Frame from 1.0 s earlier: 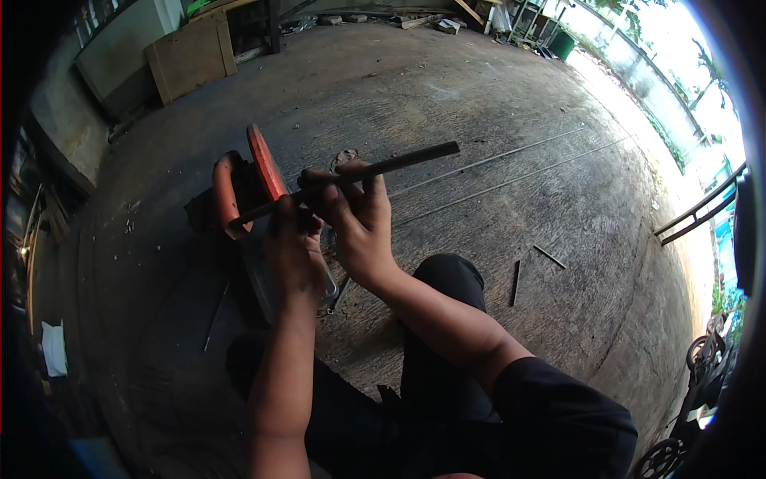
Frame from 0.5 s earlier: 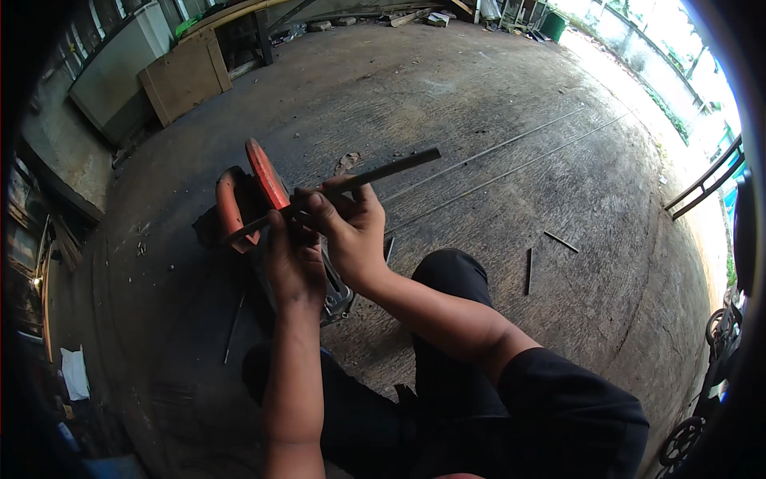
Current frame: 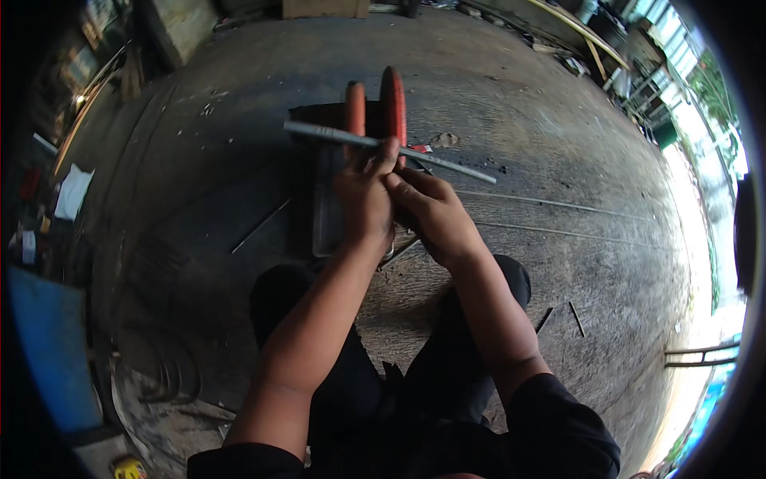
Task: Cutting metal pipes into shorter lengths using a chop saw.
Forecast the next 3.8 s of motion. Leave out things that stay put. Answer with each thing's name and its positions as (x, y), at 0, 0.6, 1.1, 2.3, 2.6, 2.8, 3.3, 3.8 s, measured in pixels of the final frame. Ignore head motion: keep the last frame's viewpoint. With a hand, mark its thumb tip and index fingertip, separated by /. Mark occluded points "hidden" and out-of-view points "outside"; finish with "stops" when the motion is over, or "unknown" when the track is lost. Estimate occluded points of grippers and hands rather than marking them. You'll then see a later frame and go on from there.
short metal pipe: (390, 148) (319, 186) (275, 239) (207, 332) (227, 319) (218, 324) (208, 312) (210, 315)
left hand: (391, 141)/(386, 138) (343, 180)/(343, 181) (278, 227)/(266, 220) (196, 326)/(193, 329) (202, 315)/(200, 312) (195, 315)/(197, 314) (190, 349)/(187, 346) (195, 369)/(189, 366)
right hand: (401, 168)/(391, 171) (352, 210)/(354, 194) (286, 237)/(287, 231) (211, 324)/(215, 319) (228, 317)/(232, 310) (219, 323)/(222, 315) (212, 310)/(215, 302) (219, 316)/(220, 309)

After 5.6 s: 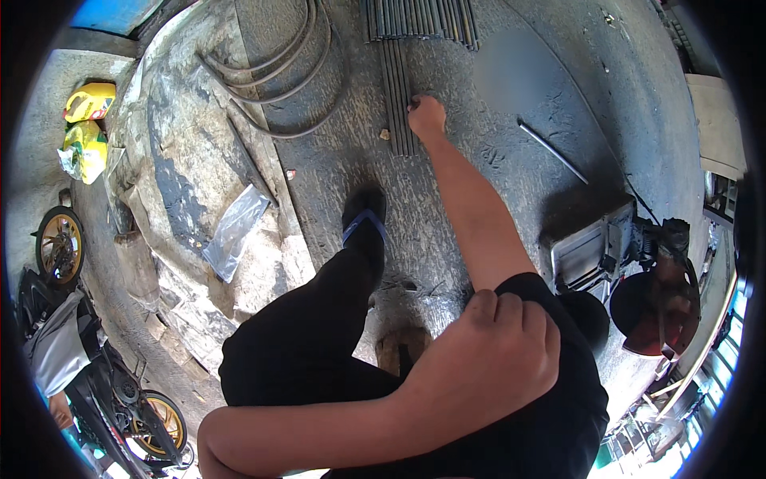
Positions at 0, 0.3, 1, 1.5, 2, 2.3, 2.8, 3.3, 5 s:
red chop saw: (634, 275) (634, 275) (637, 291) (647, 334) (638, 310) (635, 317) (631, 310) (627, 311) (639, 294)
long thin metal pipe: (593, 411) (593, 411) (593, 411) (593, 411) (593, 411) (593, 411) (593, 411) (593, 411) (593, 365)
left hand: (513, 341)/(520, 317) (517, 253)/(515, 247) (627, 344)/(629, 334) (682, 349)/(691, 335) (681, 327)/(685, 326) (682, 326)/(685, 326) (682, 325)/(686, 324) (683, 322)/(686, 321) (715, 327)/(711, 320)
right hand: (411, 109)/(415, 99) (435, 116)/(439, 108) (563, 284)/(560, 279) (557, 292)/(554, 287) (532, 298)/(531, 294) (538, 297)/(534, 290) (506, 285)/(505, 280) (518, 298)/(517, 291) (588, 311)/(586, 307)

